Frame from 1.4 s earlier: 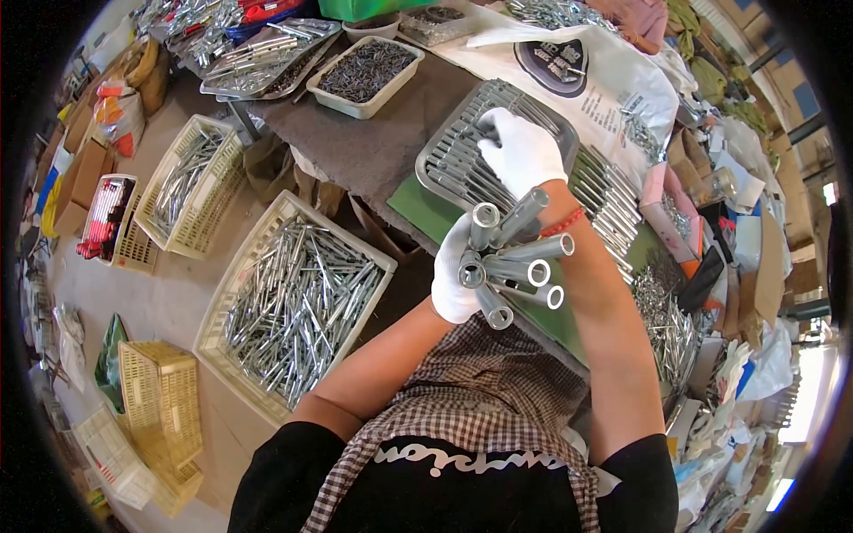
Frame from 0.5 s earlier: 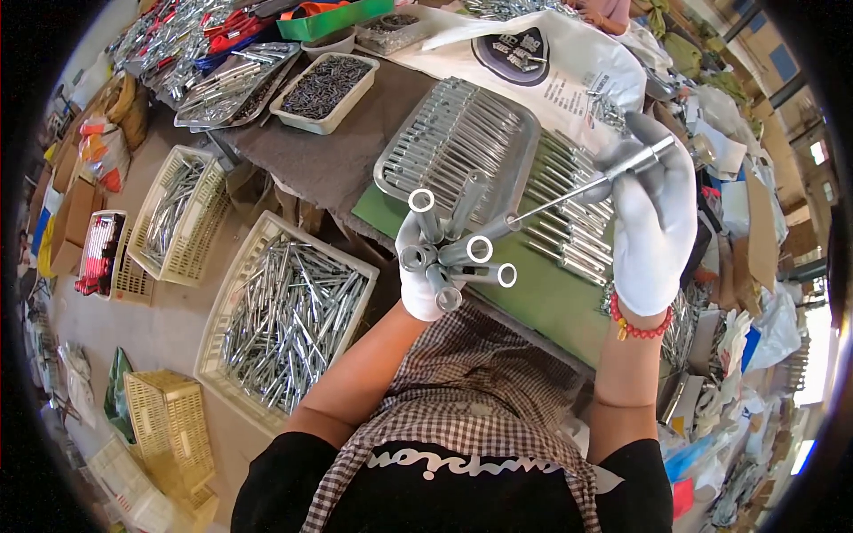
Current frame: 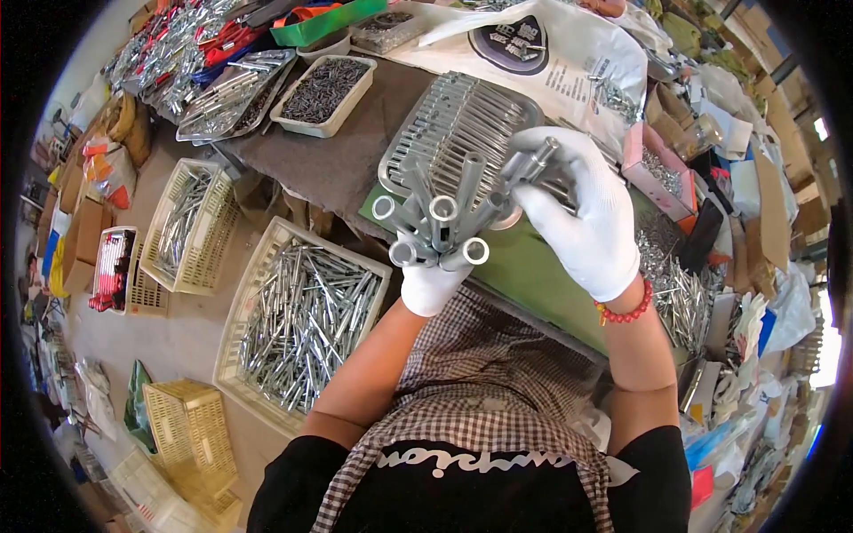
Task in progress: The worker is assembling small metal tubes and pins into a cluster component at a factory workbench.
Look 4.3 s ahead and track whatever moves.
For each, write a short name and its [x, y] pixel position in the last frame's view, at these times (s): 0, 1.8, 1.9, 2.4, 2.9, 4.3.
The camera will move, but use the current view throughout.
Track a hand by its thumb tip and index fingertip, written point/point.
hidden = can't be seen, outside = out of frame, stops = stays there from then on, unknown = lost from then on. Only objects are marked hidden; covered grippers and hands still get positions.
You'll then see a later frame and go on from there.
bundle of silver metal tubes: [443, 224] [490, 226] [488, 232] [498, 238] [497, 229] [471, 220]
silver pin with thick head: hidden [515, 124] [476, 169] [493, 202] hidden hidden
left hand: [472, 237]/[458, 213] [494, 239]/[471, 193] [498, 250]/[465, 195] [509, 252]/[468, 189] [511, 249]/[465, 185] [502, 244]/[450, 193]
right hand: [522, 195]/[519, 144] [523, 151]/[498, 98] [497, 185]/[469, 145] [492, 218]/[481, 190] [488, 141]/[464, 127] [509, 179]/[510, 131]

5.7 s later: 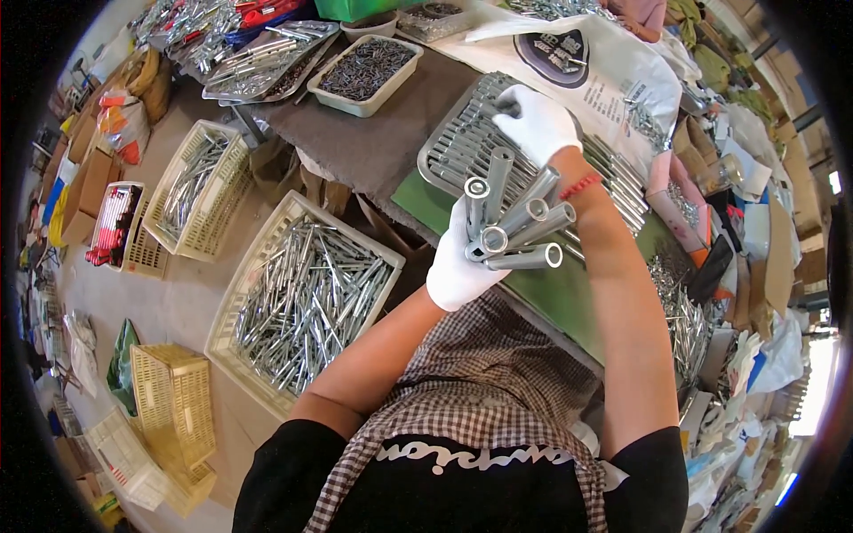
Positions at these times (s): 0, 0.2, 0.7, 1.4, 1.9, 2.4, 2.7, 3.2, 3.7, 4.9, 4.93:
bundle of silver metal tubes: [508, 223] [512, 218] [503, 210] [507, 213] [506, 211] [507, 208] [518, 217] [523, 220] [541, 230] [632, 299] [633, 297]
silver pin with thick head: [508, 111] [598, 119] [586, 211] [573, 224] [582, 221] hidden hidden hidden hidden hidden hidden
silver pin with thick head: hidden hidden hidden hidden hidden hidden [511, 107] [505, 103] [667, 240] [682, 320] [682, 320]
left hand: [518, 254]/[476, 186] [518, 250]/[474, 186] [526, 242]/[489, 190] [534, 246]/[497, 181] [532, 239]/[490, 186] [524, 242]/[472, 181] [523, 250]/[476, 187] [526, 252]/[488, 185] [545, 255]/[506, 189] [620, 319]/[630, 259] [618, 320]/[629, 260]
right hand: [503, 117]/[510, 104] [605, 97]/[607, 70] [569, 231]/[586, 173] [570, 241]/[570, 185] [582, 231]/[570, 175] [599, 153]/[591, 111] [512, 109]/[513, 103] [506, 107]/[508, 91] [674, 246]/[687, 193] [680, 331]/[689, 298] [690, 326]/[695, 290]

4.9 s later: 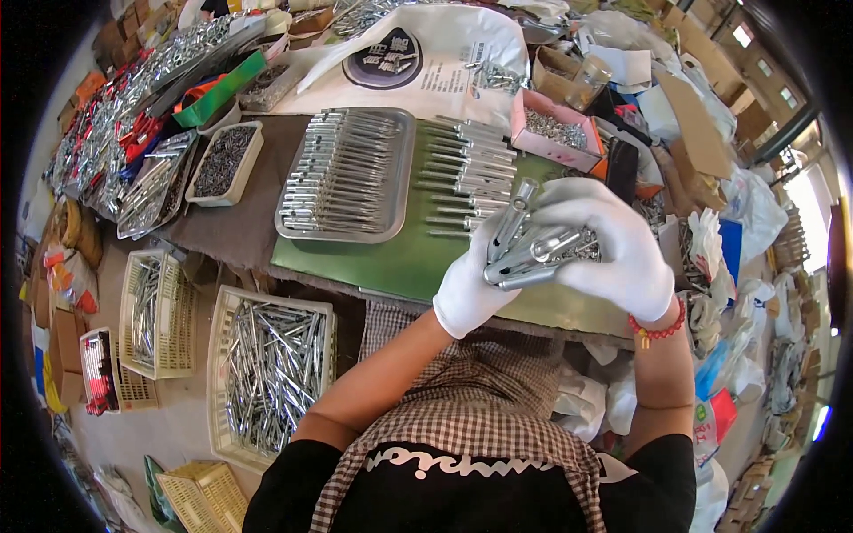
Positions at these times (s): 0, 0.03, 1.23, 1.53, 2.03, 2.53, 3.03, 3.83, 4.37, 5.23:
bundle of silver metal tubes: [525, 245] [525, 243] [467, 236] [481, 245] [410, 243] [439, 246] [544, 252] [497, 181] [490, 159] [488, 163]
silver tube with pin: hidden hidden [617, 188] [609, 196] [528, 185] [492, 148] [501, 140] hidden hidden hidden
left hand: [526, 270]/[500, 210] [524, 272]/[499, 211] [483, 274]/[474, 248] [492, 286]/[486, 248] [433, 268]/[401, 226] [464, 275]/[434, 234] [526, 283]/[507, 221] [485, 193]/[498, 158] [468, 165]/[484, 137] [494, 198]/[502, 139]
right hand: [565, 255]/[555, 217] [572, 245]/[559, 206] [635, 165]/[618, 160] [629, 172]/[611, 166] [553, 165]/[554, 156] [512, 161]/[516, 151] [517, 262]/[567, 198] [535, 156]/[525, 142] [495, 154]/[495, 149] [528, 142]/[509, 143]

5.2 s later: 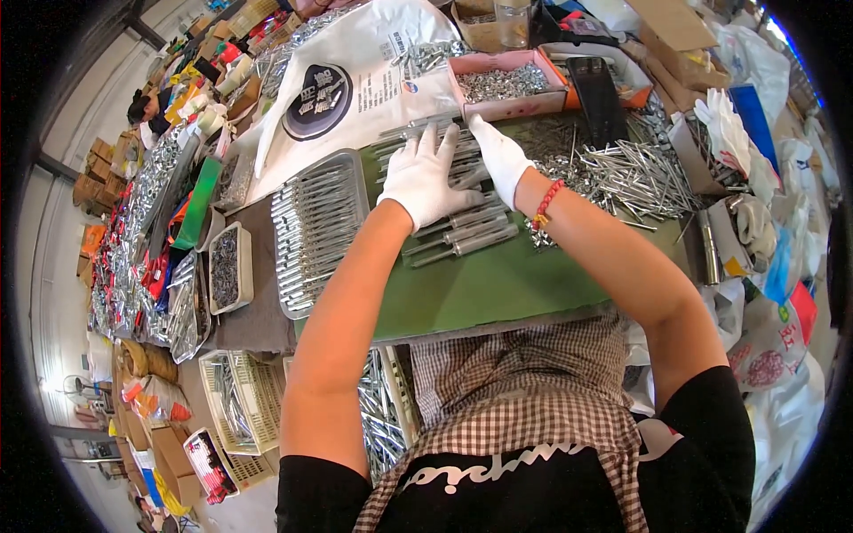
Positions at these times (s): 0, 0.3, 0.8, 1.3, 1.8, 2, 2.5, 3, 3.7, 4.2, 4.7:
bundle of silver metal tubes: hidden hidden hidden hidden hidden hidden hidden [587, 475] [617, 477] [673, 378] [616, 380]
left hand: [470, 191]/[450, 127] [454, 170]/[442, 141] [446, 176]/[439, 155] [461, 245]/[459, 223] [464, 240]/[454, 215] [474, 242]/[460, 223] [602, 370]/[618, 365] [550, 336]/[561, 330] [592, 354]/[603, 350] [668, 389]/[677, 355] [615, 346]/[629, 346]
right hand: [476, 117]/[465, 123] [480, 116]/[460, 126] [487, 117]/[462, 127] [485, 119]/[464, 136] [485, 120]/[466, 133] [545, 119]/[521, 119] [732, 450]/[734, 443] [594, 485]/[603, 474] [616, 478]/[614, 478] [657, 415]/[661, 405] [607, 425]/[625, 401]

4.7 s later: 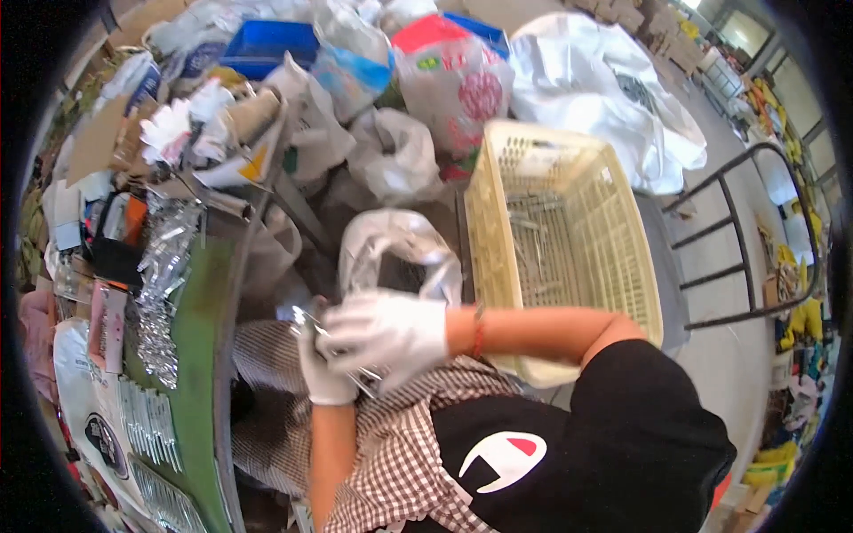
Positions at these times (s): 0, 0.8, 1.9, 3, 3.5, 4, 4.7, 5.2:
bundle of silver metal tubes: [333, 349] [342, 358] [350, 352] [362, 374] [335, 358] stops
small handful of silver tubes: hidden [554, 342] [368, 285] [360, 371] hidden hidden hidden hidden
single silver metal tube: hidden hidden hidden hidden hidden [538, 239] [440, 181] [332, 348]
left hand: [303, 333]/[317, 309] [309, 328]/[327, 310] [323, 332]/[352, 310] [320, 355]/[329, 338] [299, 355]/[315, 322] [308, 349]/[315, 316] [306, 351]/[314, 322] [307, 351]/[325, 325]
right hand: [380, 379]/[342, 360] [566, 344]/[556, 334] [373, 278]/[345, 272] [308, 360]/[293, 354] [504, 142]/[499, 129] [528, 247]/[542, 249] [443, 185]/[436, 195] [335, 324]/[315, 325]

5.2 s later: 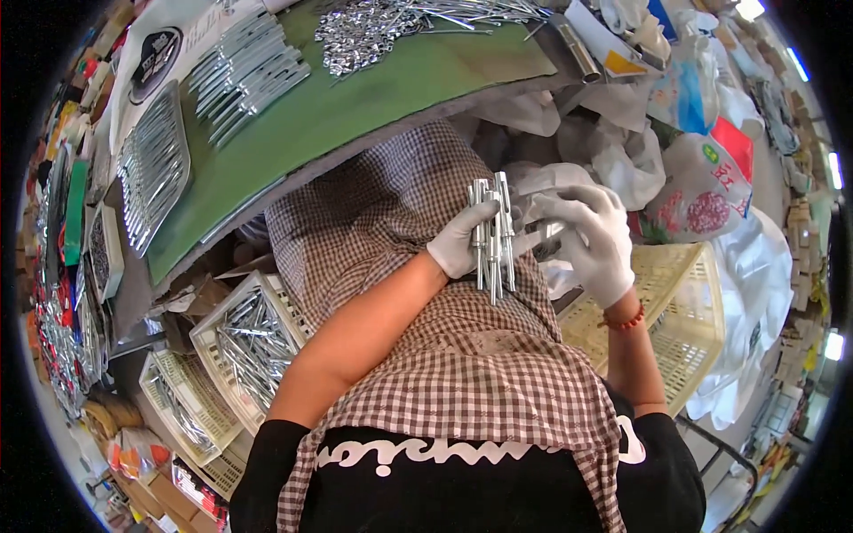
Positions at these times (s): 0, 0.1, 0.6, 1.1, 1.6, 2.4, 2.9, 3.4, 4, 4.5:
bundle of silver metal tubes: [490, 235] [494, 234] [504, 236] [414, 126] [283, 76] [307, 61] [190, 168] [193, 178] [221, 157] [244, 162]
silver pin with thick head: hidden hidden hidden hidden hidden hidden hidden [127, 144] [99, 112] [66, 157]
left hand: [486, 200]/[517, 204] [490, 195]/[521, 200] [503, 211]/[520, 198] [424, 119]/[408, 82] [335, 93]/[233, 39] [352, 98]/[270, 61] [209, 179]/[181, 177] [187, 209]/[168, 184] [213, 190]/[191, 179] [258, 175]/[198, 158]
right hand: [563, 229]/[557, 211] [554, 228]/[542, 220] [516, 228]/[522, 193] [462, 118]/[449, 47] [270, 166]/[282, 8] [278, 28]/outside [73, 139]/[92, 100] [131, 155]/[128, 141] [87, 110]/[91, 99] [81, 160]/[56, 162]

